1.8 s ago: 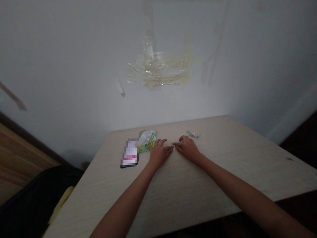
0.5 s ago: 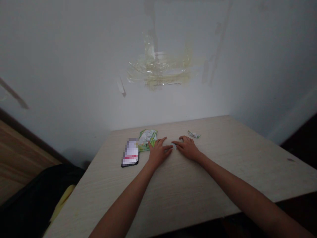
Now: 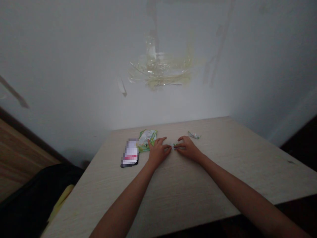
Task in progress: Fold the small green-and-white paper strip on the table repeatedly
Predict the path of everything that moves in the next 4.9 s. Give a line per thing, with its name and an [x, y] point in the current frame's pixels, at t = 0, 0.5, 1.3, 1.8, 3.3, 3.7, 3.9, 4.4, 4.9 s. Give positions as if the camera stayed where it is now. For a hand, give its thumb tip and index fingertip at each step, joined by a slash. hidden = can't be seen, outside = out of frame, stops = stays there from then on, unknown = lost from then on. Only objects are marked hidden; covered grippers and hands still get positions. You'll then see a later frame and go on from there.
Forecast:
right hand: [178, 149]/[174, 147] [177, 149]/[175, 149] [177, 149]/[177, 150] [176, 150]/[176, 150] [175, 149]/[173, 149] [177, 151]/[176, 153] [177, 153]/[176, 154] [177, 148]/[175, 149] [175, 147]/[174, 146]

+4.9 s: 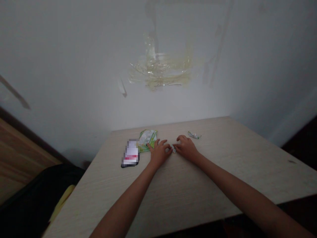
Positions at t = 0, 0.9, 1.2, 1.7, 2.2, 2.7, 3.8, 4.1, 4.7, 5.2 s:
left hand: [172, 150]/[171, 150] [170, 150]/[169, 149] [170, 149]/[169, 147] [170, 149]/[169, 148] [170, 149]/[169, 146] [170, 147]/[169, 147] [170, 146]/[170, 141] [170, 149]/[171, 148] stops

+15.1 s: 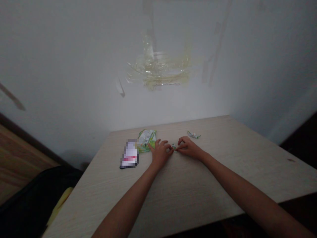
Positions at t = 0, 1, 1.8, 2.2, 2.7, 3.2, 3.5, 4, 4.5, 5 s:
right hand: [178, 151]/[176, 150] [176, 146]/[174, 144] [177, 150]/[176, 151] [179, 152]/[177, 153] [180, 155]/[179, 156] [179, 154]/[178, 156] [177, 150]/[176, 150] [176, 148]/[175, 147] [175, 145]/[173, 143] [175, 149]/[173, 145]

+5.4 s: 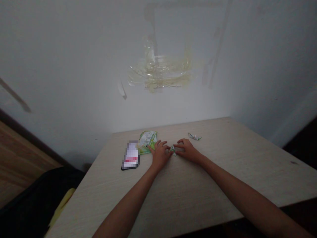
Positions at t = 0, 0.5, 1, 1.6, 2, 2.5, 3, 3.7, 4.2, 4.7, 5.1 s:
right hand: [176, 152]/[173, 146] [175, 150]/[175, 150] [177, 146]/[176, 147] [176, 148]/[174, 147] [176, 149]/[175, 148] [175, 148]/[175, 149] [176, 148]/[175, 146] [179, 149]/[177, 149] stops

